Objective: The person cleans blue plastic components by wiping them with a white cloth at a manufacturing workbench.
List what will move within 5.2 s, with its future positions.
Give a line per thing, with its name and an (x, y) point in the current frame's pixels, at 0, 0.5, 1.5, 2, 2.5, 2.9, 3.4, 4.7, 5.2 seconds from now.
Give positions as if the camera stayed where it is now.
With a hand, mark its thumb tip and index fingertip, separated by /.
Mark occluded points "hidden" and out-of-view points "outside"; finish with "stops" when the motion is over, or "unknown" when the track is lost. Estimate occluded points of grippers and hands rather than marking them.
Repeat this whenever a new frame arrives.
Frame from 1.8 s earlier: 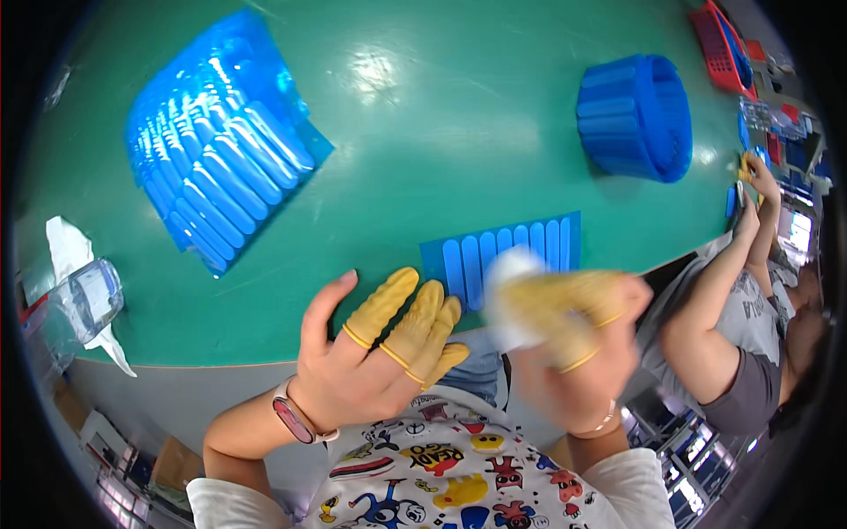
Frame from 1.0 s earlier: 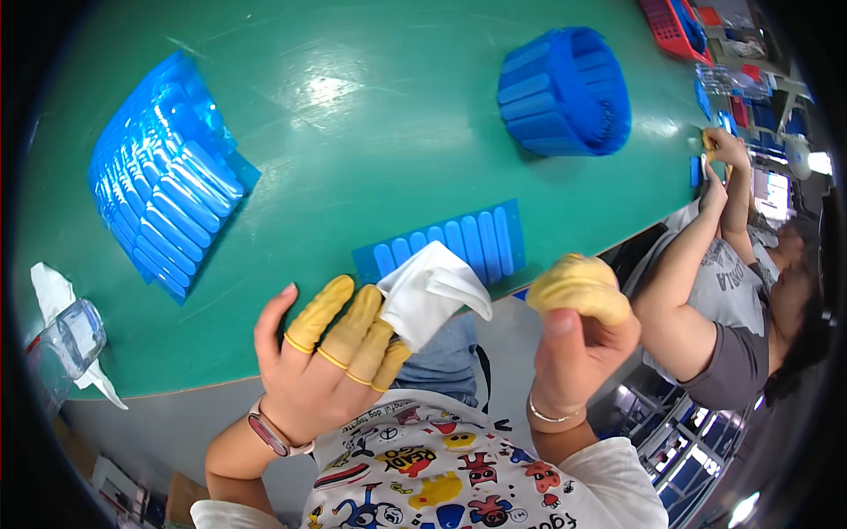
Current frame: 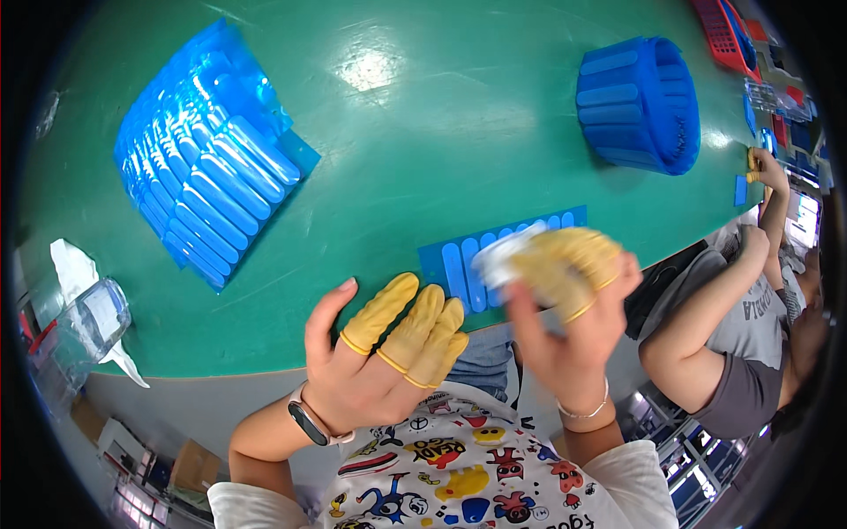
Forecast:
white wiping cloth: (506, 254) (490, 278) (539, 263) (541, 264) (536, 258) (503, 254) (486, 262) (567, 212) (640, 281)
blue ribbed plastic sheet: (500, 257) (500, 257) (500, 257) (500, 257) (500, 257) (500, 257) (500, 257) (500, 257) (524, 256)
left hand: (441, 340)/(447, 316) (440, 337)/(442, 318) (451, 329)/(458, 305) (452, 331)/(458, 306) (454, 332)/(461, 306) (451, 333)/(453, 314) (450, 329)/(454, 301) (444, 298)/(460, 262) (485, 313)/(465, 232)
right hand: (506, 291)/(521, 269) (511, 325)/(560, 263) (561, 264)/(593, 228) (561, 270)/(578, 232) (529, 316)/(550, 269) (514, 292)/(520, 265) (498, 295)/(494, 269) (558, 247)/(566, 222) (631, 297)/(652, 282)

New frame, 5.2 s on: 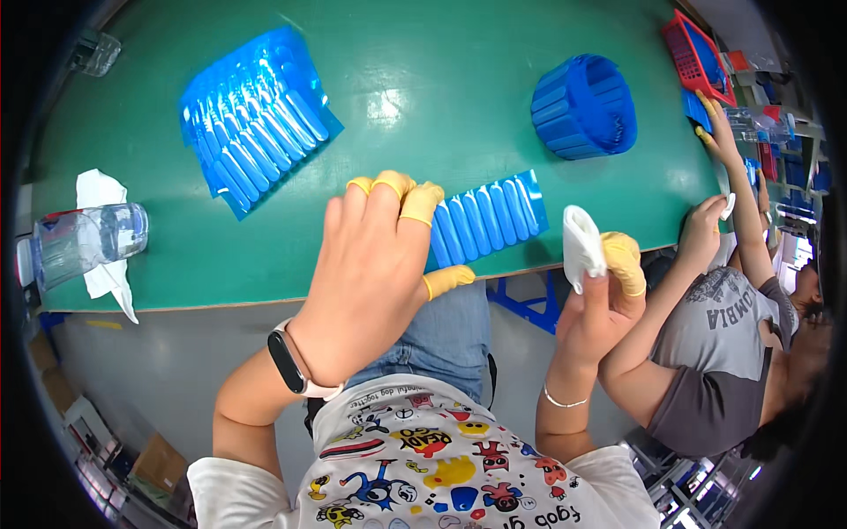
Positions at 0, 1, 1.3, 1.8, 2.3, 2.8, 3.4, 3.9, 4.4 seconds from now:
white wiping cloth: (581, 246) (556, 221) (570, 230) (567, 252) (393, 169) (468, 135) (397, 191) (411, 208) (460, 168)
blue ribbed plastic sheet: hidden hidden hidden (431, 173) (431, 194) stops
left hand: (452, 276)/(437, 194) (526, 162)/(568, 100) (365, 193)/(342, 109) (413, 282)/(411, 210) (375, 270)/(366, 208) (375, 269)/(372, 203) (369, 266)/(373, 222) stops
right hand: (579, 268)/(594, 250) (556, 248)/(573, 230) (566, 247)/(583, 229) (570, 270)/(580, 253) (409, 216)/(398, 184) (449, 190)/(445, 168) (404, 223)/(407, 199) (427, 234)/(420, 212) (450, 203)/(455, 180)

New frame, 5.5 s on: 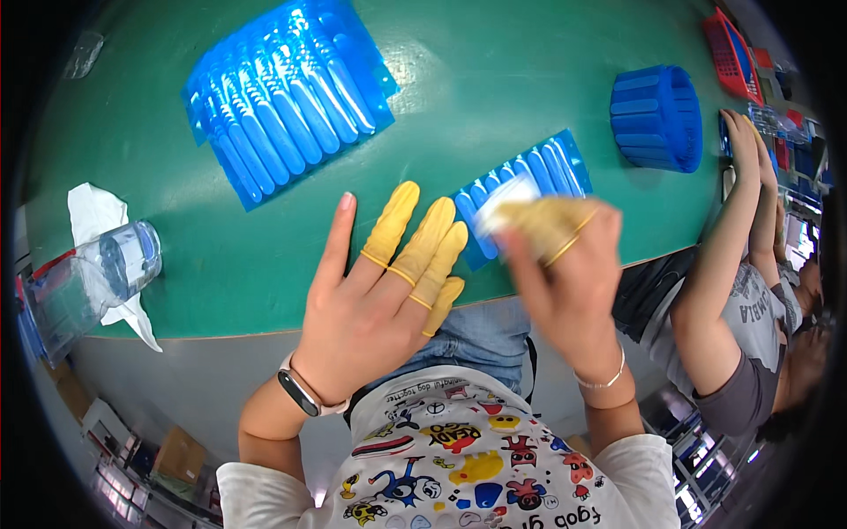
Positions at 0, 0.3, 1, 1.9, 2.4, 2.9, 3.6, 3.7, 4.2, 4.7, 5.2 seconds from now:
white wiping cloth: (506, 204) (552, 151) (538, 179) (604, 297) (653, 285) (650, 272) (654, 257) (647, 274) (559, 176) (516, 220) (533, 245)
blue ribbed plastic sheet: (521, 193) (521, 193) (521, 193) (531, 271) (649, 171) (663, 149) hidden hidden hidden hidden hidden
blue ribbed plastic sheet: hidden hidden hidden hidden hidden hidden (450, 178) (500, 211) (524, 218) stops
left hand: (440, 284)/(451, 232) (437, 282)/(447, 234) (435, 282)/(450, 234) (498, 295)/(531, 240) (609, 217)/(654, 205) (617, 186)/(670, 169) (476, 279)/(470, 204) (515, 311)/(526, 237) (461, 294)/(454, 245) (470, 311)/(467, 267) (469, 307)/(476, 278)
right hand: (515, 241)/(513, 219) (533, 206)/(538, 192) (537, 220)/(539, 197) (608, 307)/(617, 290) (655, 301)/(660, 284) (649, 290)/(656, 273) (658, 276)/(660, 259) (650, 290)/(658, 271) (532, 219)/(541, 200) (517, 270)/(505, 236) (540, 296)/(532, 269)

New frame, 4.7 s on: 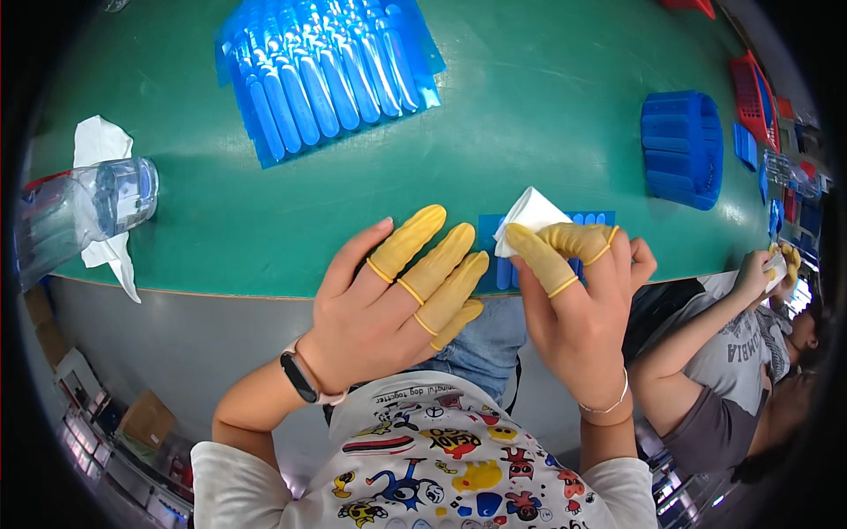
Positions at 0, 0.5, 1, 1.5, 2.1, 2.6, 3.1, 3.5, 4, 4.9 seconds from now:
white wiping cloth: (529, 217) (542, 246) (592, 222) (579, 223) (587, 195) (529, 214) (522, 216) (517, 219) (556, 182) (573, 167)
left hand: (469, 305)/(473, 257) (468, 301)/(480, 270) (479, 289)/(506, 269) (472, 292)/(510, 270) (453, 285)/(496, 268) (452, 289)/(482, 262) (454, 274)/(486, 255) (453, 274)/(480, 257) (458, 271)/(474, 250) (463, 293)/(478, 267)
right hand: (523, 269)/(517, 231) (542, 300)/(539, 269) (578, 259)/(585, 236) (561, 267)/(568, 242) (568, 243)/(578, 214) (515, 257)/(526, 237) (507, 250)/(519, 233) (500, 248)/(514, 237) (538, 218)/(549, 204) (544, 220)/(556, 197)

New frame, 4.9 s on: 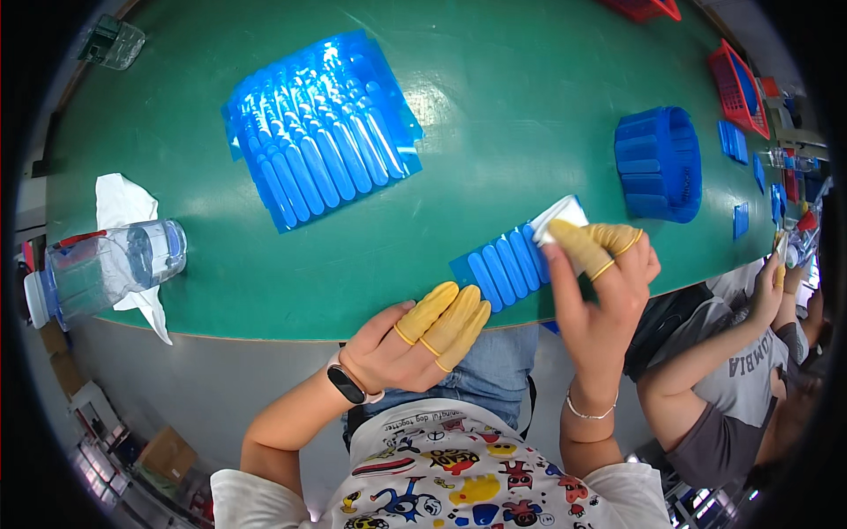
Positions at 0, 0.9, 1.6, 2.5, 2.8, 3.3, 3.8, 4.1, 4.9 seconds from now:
white wiping cloth: (559, 220) (517, 257) (570, 209) (622, 356) (600, 369) (549, 393) (569, 366) (585, 353) (719, 202)
blue ribbed plastic sheet: (516, 261) (516, 261) (516, 261) (532, 300) (518, 297) (561, 321) (658, 224) hidden hidden
left hand: (462, 334)/(475, 312) (457, 331)/(468, 316) (462, 333)/(469, 312) (493, 339)/(531, 281) (479, 336)/(511, 257) (527, 338)/(584, 302) (617, 239)/(675, 228) (633, 211)/(705, 167) (644, 251)/(692, 86)
right hand: (532, 270)/(541, 250) (529, 278)/(535, 259) (542, 250)/(554, 235) (626, 385)/(641, 347) (606, 386)/(618, 364) (562, 399)/(573, 387) (575, 375)/(587, 363) (593, 363)/(605, 349) (734, 225)/(727, 199)

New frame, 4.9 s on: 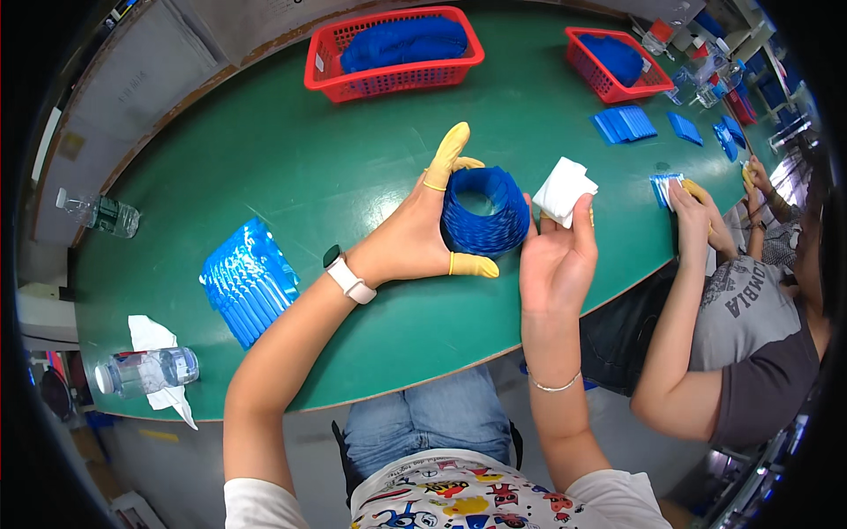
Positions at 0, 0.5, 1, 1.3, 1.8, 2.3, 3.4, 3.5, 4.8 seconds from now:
white wiping cloth: (564, 190) (543, 189) (587, 228) (583, 297) (378, 360) (364, 360) (383, 327) (382, 328) (379, 334)
blue ribbed plastic sheet: hidden hidden hidden (272, 316) (373, 339) stops
left hand: (492, 282)/(457, 125) (494, 288)/(469, 131) (332, 310)/(296, 240) (336, 385)/(280, 341) (376, 407)/(350, 366) (363, 404)/(350, 372) (368, 404)/(357, 369) (368, 404)/(357, 368) (373, 424)/(359, 376)
right hand: (592, 197)/(575, 180) (570, 196)/(549, 175) (613, 245)/(601, 222) (601, 314)/(594, 288) (403, 369)/(393, 357) (373, 395)/(362, 375) (413, 339)/(414, 296) (406, 353)/(403, 314) (407, 387)/(369, 360)

